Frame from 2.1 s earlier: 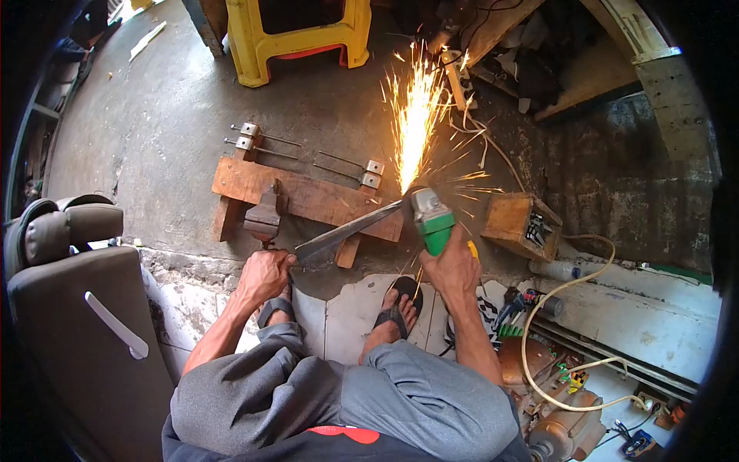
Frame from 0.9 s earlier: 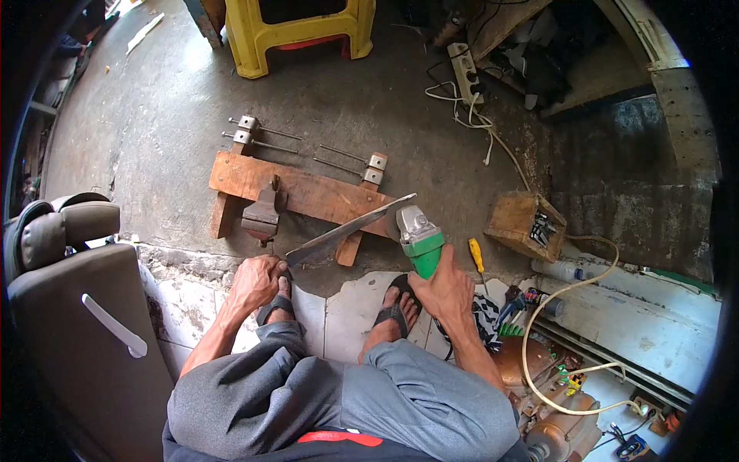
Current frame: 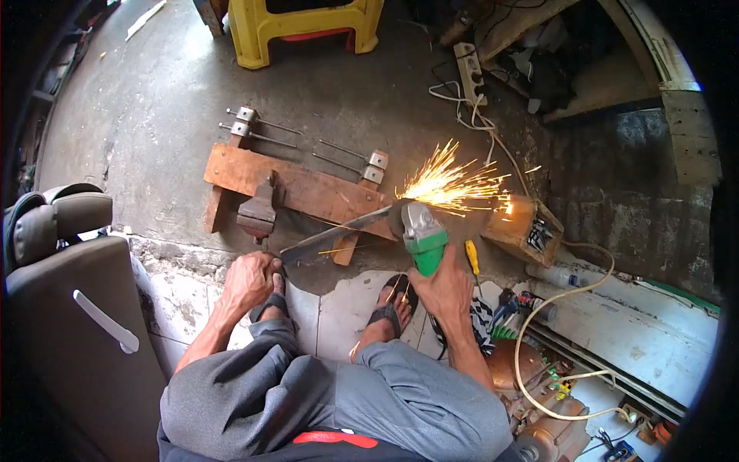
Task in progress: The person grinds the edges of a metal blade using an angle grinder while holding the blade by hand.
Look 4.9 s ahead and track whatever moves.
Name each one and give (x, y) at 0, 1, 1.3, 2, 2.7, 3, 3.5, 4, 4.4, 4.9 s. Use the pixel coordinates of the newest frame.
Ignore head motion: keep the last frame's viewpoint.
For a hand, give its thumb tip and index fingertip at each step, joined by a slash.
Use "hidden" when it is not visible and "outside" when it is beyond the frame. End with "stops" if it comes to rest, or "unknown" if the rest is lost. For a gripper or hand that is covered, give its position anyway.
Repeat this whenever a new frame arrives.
green angle grinder: (424, 238) (430, 238) (432, 241) (434, 241) (441, 235) (436, 227) (441, 222) (441, 221) (438, 221) (431, 223)
right hand: (418, 272)/(444, 254) (421, 274)/(449, 256) (422, 272)/(451, 254) (422, 270)/(450, 257) (428, 266)/(458, 252) (428, 260)/(456, 243) (431, 253)/(458, 240) (430, 252)/(457, 241) (427, 254)/(454, 240) (422, 255)/(451, 233)

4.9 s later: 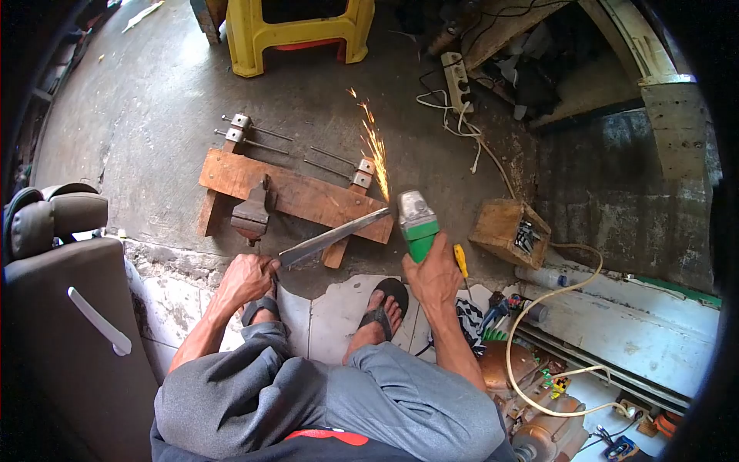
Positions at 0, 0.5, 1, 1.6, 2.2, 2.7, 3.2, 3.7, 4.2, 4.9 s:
green angle grinder: (418, 225) (402, 235) (417, 228) (400, 233) (420, 225) (398, 232) (385, 237) (405, 230) (413, 224) (383, 235)
left hand: (276, 263)/(266, 270) (276, 263)/(269, 270) (275, 264)/(266, 269) (276, 263)/(270, 269) (276, 263)/(269, 269) (282, 258)/(276, 262) (287, 254)/(278, 261) (277, 262)/(269, 267) (270, 265)/(265, 271) (270, 264)/(263, 270)
right hand: (411, 257)/(438, 235) (402, 265)/(430, 237) (405, 262)/(431, 239) (401, 265)/(426, 239) (410, 255)/(438, 237) (396, 265)/(424, 240) (388, 269)/(415, 242) (400, 263)/(427, 240) (405, 255)/(434, 234) (385, 269)/(415, 236)

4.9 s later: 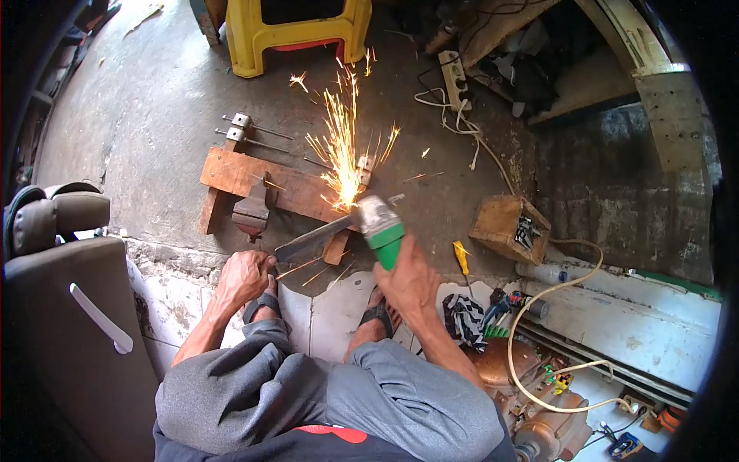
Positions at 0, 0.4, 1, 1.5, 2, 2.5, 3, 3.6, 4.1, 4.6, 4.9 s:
long metal blade: (334, 229) (335, 227) (328, 233) (359, 214) (362, 212) (362, 213) (360, 213) (360, 213) (360, 213) (360, 212) (348, 218)
green angle grinder: (382, 231) (387, 227) (426, 219) (396, 224) (412, 219) (410, 218) (397, 228) (410, 221) (413, 217) (413, 216) (378, 231)
left hand: (271, 260)/(264, 266) (270, 259)/(263, 267) (268, 264)/(261, 269) (306, 237)/(297, 247) (308, 235)/(300, 239) (307, 235)/(299, 242) stops
right hand: (385, 264)/(415, 231) (389, 261)/(415, 228) (417, 250)/(444, 235) (394, 256)/(420, 228) (402, 253)/(432, 224) (404, 251)/(432, 225) (397, 260)/(427, 231) (400, 253)/(431, 226) (405, 252)/(436, 223) (405, 253)/(438, 222) (377, 266)/(404, 231)

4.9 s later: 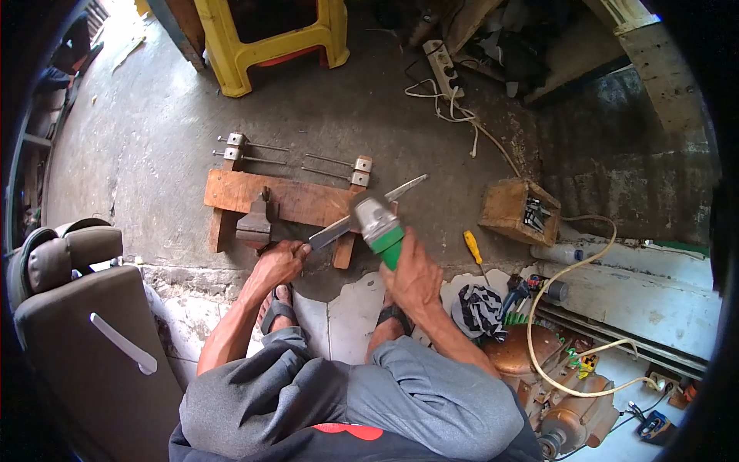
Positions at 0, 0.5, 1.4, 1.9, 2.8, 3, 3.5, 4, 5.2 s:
long metal blade: (351, 221) (360, 215) (351, 221) (366, 209) (369, 201) (373, 198) (374, 194) stops
green angle grinder: (381, 231) (408, 221) (381, 234) (393, 223) (377, 222) (366, 227) (364, 223) stops
left hand: (307, 245)/(301, 250) (306, 246)/(302, 253) (308, 247)/(301, 256) (322, 234)/(318, 237) (325, 235)/(325, 235) stops
right hand: (384, 266)/(407, 228) (404, 255)/(433, 222) (388, 264)/(412, 230) (394, 256)/(420, 220) (383, 258)/(405, 219) (373, 261)/(394, 222) (372, 260)/(390, 215) (371, 256)/(394, 210) (373, 258)/(396, 218)

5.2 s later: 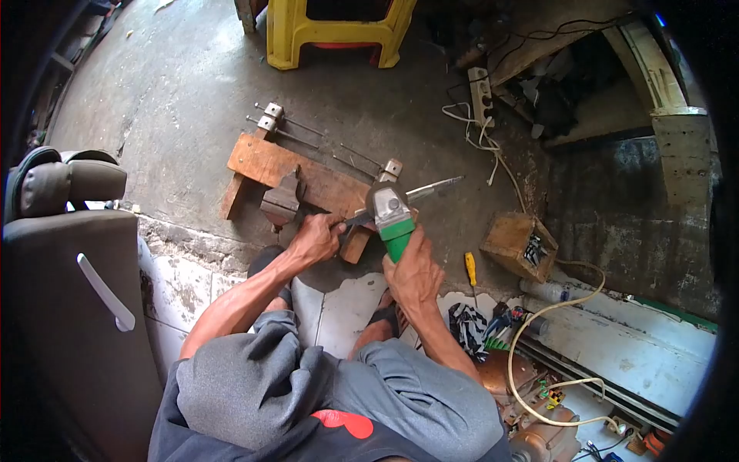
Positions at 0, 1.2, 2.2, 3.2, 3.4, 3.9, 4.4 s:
long metal blade: (404, 199) (402, 199) (396, 199) (390, 207) (402, 198) (397, 204) (395, 207)
green angle grinder: (394, 223) (393, 232) (404, 232) (414, 220) (389, 230) (375, 232) (375, 231)
left hand: (340, 227)/(342, 222) (343, 224)/(342, 224) (341, 224)/(341, 222) (339, 228)/(337, 227) (337, 228)/(333, 231) stops
right hand: (389, 259)/(419, 226) (394, 269)/(422, 235) (399, 269)/(432, 236) (407, 256)/(439, 225) (392, 268)/(420, 233) (382, 269)/(410, 232) (380, 269)/(408, 232)

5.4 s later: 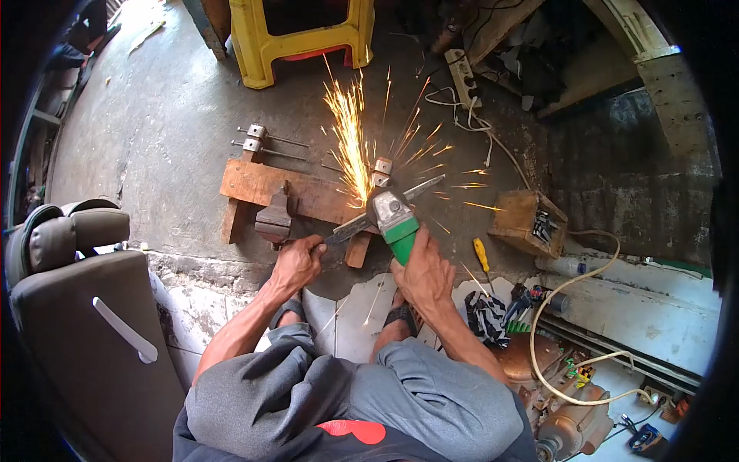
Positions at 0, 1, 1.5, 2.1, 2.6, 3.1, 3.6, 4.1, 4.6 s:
long metal blade: (373, 216) (360, 225) (356, 227) (352, 231) (351, 230) (348, 232) (347, 231) (348, 231) (368, 219)
green angle grinder: (396, 225) (394, 230) (414, 222) (381, 236) (409, 226) (415, 223) (420, 220) (448, 215) (398, 231)
left hand: (323, 247)/(321, 247) (305, 261)/(303, 259) (297, 265)/(293, 267) (293, 268)/(290, 266) (290, 270)/(287, 268) (287, 272)/(283, 274) (282, 277)/(280, 278) (281, 276)/(277, 279) (322, 254)/(319, 257)
right hand: (399, 262)/(424, 225) (398, 266)/(422, 229) (411, 256)/(439, 227) (388, 275)/(409, 232) (410, 260)/(435, 227) (413, 257)/(441, 226) (416, 253)/(443, 229) (435, 245)/(461, 234) (404, 268)/(429, 233)

